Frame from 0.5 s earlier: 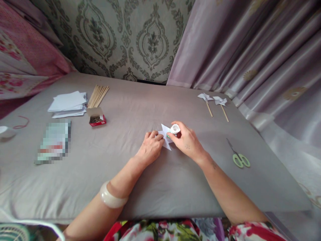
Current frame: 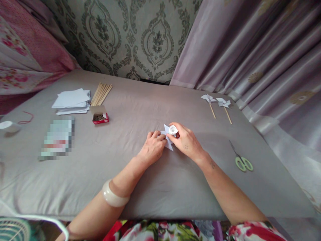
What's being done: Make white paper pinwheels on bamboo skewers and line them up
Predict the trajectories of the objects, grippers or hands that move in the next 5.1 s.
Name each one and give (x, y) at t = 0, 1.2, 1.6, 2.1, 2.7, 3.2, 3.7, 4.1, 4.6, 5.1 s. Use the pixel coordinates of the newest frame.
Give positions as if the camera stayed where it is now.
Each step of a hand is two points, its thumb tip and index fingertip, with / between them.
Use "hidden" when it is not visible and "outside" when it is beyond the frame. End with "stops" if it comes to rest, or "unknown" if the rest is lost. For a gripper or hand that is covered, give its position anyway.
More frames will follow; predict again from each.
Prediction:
green and white glue stick: (172, 131) (172, 131) (171, 130) (183, 122) (155, 122) (109, 109) (114, 112) stops
left hand: (164, 143)/(164, 146) (163, 143)/(164, 146) (163, 143)/(164, 146) (164, 142)/(166, 146) (161, 125)/(159, 120) (117, 112)/(114, 116) (119, 114)/(116, 115) stops
right hand: (169, 135)/(168, 127) (169, 136)/(166, 129) (168, 135)/(166, 129) (182, 124)/(185, 119) (169, 130)/(169, 128) (185, 132)/(184, 133) (185, 143)/(178, 138) (179, 145)/(174, 141) (174, 144)/(173, 145) (170, 145)/(169, 146)

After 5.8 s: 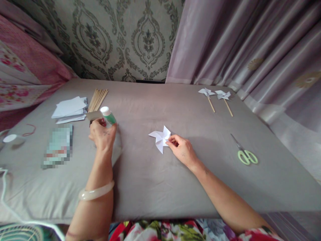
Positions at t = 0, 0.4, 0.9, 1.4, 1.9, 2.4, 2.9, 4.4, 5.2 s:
left hand: (115, 124)/(108, 122) (140, 126)/(140, 127) (160, 144)/(160, 146) (161, 145)/(163, 146) (161, 145)/(163, 146) (161, 145)/(163, 146) (162, 145)/(164, 146) (141, 126)/(142, 126) (144, 129)/(146, 129)

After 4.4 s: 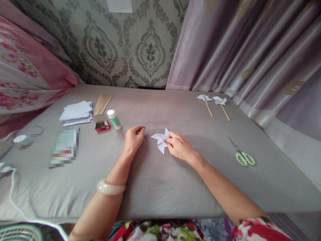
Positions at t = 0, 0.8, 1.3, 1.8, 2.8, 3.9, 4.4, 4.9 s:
left hand: (144, 128)/(145, 128) (146, 131)/(149, 131) (131, 128)/(134, 127) (91, 119)/(90, 120) (95, 127)/(103, 124) (99, 124)/(101, 125) (95, 122)/(98, 122) (100, 119)/(99, 118)
right hand: (169, 143)/(164, 144) (166, 142)/(163, 144) (176, 136)/(178, 138) (179, 136)/(177, 138) (176, 138)/(177, 143) stops

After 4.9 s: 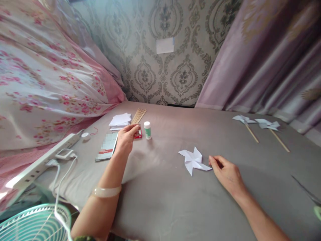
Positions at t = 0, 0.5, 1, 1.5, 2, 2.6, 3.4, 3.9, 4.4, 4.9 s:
white paper pinwheel head: (193, 161) (193, 161) (193, 161) (193, 161) (194, 158) (198, 157) (209, 156) (211, 157) stops
small metal thumbtack: (139, 125) (192, 156) (194, 169) (202, 163) (212, 158) (211, 158) (212, 161) stops
left hand: (140, 126)/(139, 125) (193, 156)/(192, 153) (198, 171)/(196, 168) (194, 165)/(194, 165) (188, 152)/(190, 148) (192, 152)/(191, 152) (204, 150)/(203, 152) (209, 156)/(208, 155) (210, 155)/(211, 157) (211, 158)/(213, 158)
right hand: (210, 158)/(209, 163) (205, 167)/(201, 165) (199, 174)/(193, 173) (204, 164)/(202, 164) (213, 157)/(211, 158) (213, 157)/(210, 156) (216, 163)/(213, 162) stops

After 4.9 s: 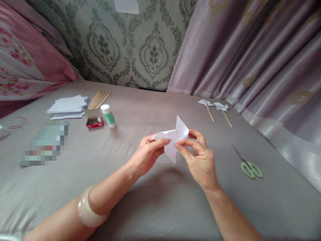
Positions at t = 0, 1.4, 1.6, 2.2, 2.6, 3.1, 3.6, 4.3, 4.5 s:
left hand: (171, 140)/(174, 140) (173, 141)/(176, 139) (173, 141)/(176, 139) (175, 144)/(177, 142) stops

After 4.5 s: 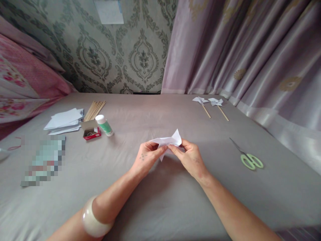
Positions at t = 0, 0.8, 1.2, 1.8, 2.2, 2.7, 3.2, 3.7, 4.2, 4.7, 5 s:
left hand: (172, 147)/(171, 146) (169, 146)/(168, 146) (169, 146)/(167, 148) (168, 147)/(168, 148) (168, 146)/(167, 148) (168, 145)/(167, 145) (169, 147)/(169, 145) (169, 145)/(168, 143) (165, 142)/(166, 144) (169, 145)/(166, 144) (168, 147)/(167, 146)

